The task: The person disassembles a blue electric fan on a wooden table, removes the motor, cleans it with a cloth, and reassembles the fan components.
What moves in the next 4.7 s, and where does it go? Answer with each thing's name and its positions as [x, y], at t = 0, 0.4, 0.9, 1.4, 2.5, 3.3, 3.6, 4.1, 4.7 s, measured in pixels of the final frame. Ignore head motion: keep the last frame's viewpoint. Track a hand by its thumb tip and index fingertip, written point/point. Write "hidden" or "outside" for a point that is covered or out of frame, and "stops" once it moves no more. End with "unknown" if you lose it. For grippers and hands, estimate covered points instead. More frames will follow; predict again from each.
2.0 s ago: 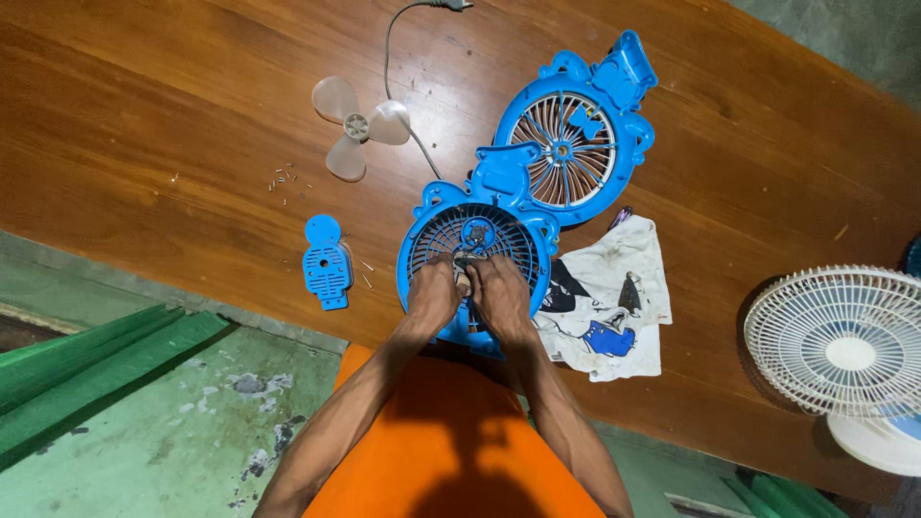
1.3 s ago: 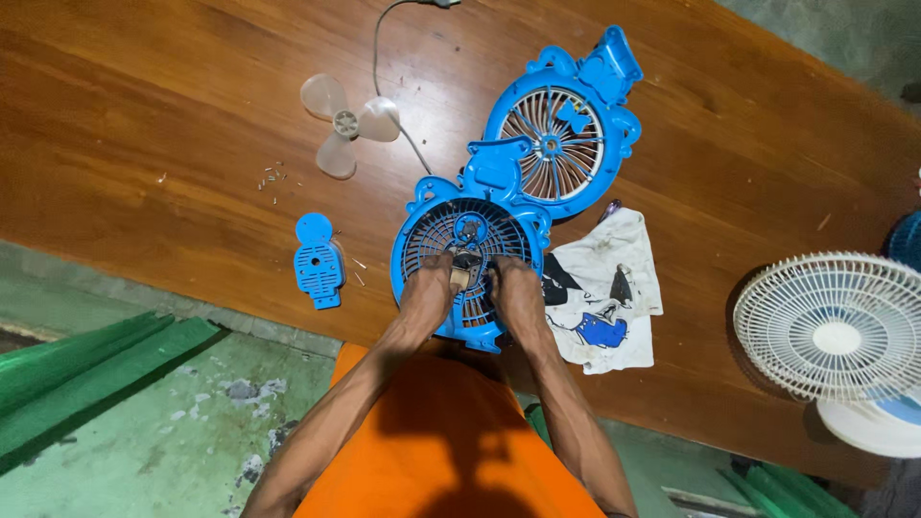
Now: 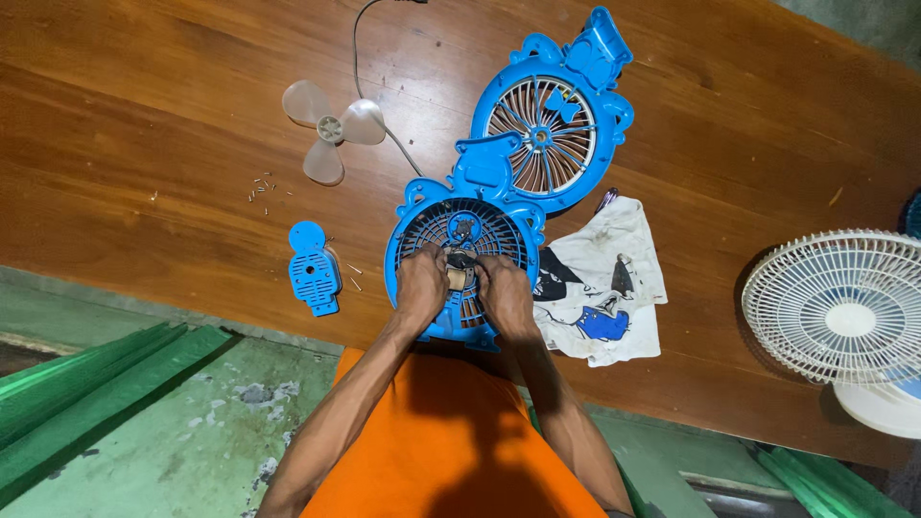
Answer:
long silver screw: [354, 269] [354, 269] [354, 269] [354, 269] [354, 269] [354, 269] [364, 262] [381, 278] [407, 302]
left hand: [441, 255]/[443, 257] [447, 255]/[438, 249] [448, 256]/[440, 257] [439, 253]/[433, 245] [320, 266]/[328, 260] [330, 259]/[337, 252] [330, 262]/[337, 257] [343, 265]/[348, 255] [405, 283]/[411, 281]
right hand: [479, 267]/[478, 258] [475, 267]/[478, 255] [473, 268]/[470, 259] [510, 266]/[505, 252] [479, 305]/[482, 294] [356, 275]/[361, 270] [371, 274]/[372, 273] [359, 281]/[365, 283] [408, 314]/[411, 304]

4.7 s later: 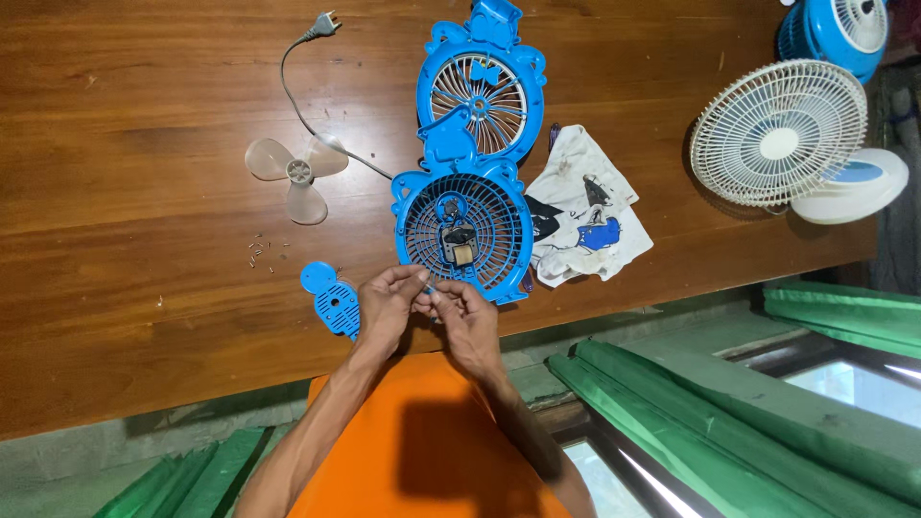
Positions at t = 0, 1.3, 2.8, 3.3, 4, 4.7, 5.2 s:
left hand: [422, 274]/[423, 272] [437, 234]/[440, 239] [450, 248]/[430, 238] [453, 251]/[429, 240] [447, 252]/[428, 239] stops
right hand: [438, 296]/[435, 288] [484, 229]/[480, 231] [455, 236]/[458, 231] [456, 237]/[457, 232] [467, 257]/[458, 243] [455, 250]/[460, 241] [458, 250]/[458, 243]

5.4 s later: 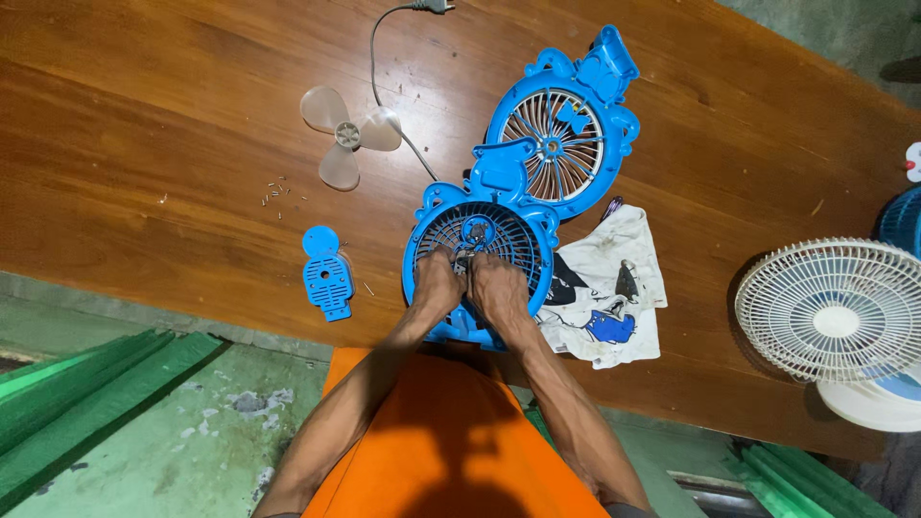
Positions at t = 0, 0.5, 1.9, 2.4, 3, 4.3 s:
left hand: [461, 272]/[450, 253] [472, 274]/[454, 252] [456, 272]/[461, 261] [460, 279]/[462, 270] [454, 308]/[463, 280] [451, 316]/[460, 281]
right hand: [473, 266]/[481, 269] [510, 257]/[508, 263] [475, 278]/[482, 277] [474, 284]/[480, 275] [472, 264]/[487, 267] [474, 273]/[486, 268]

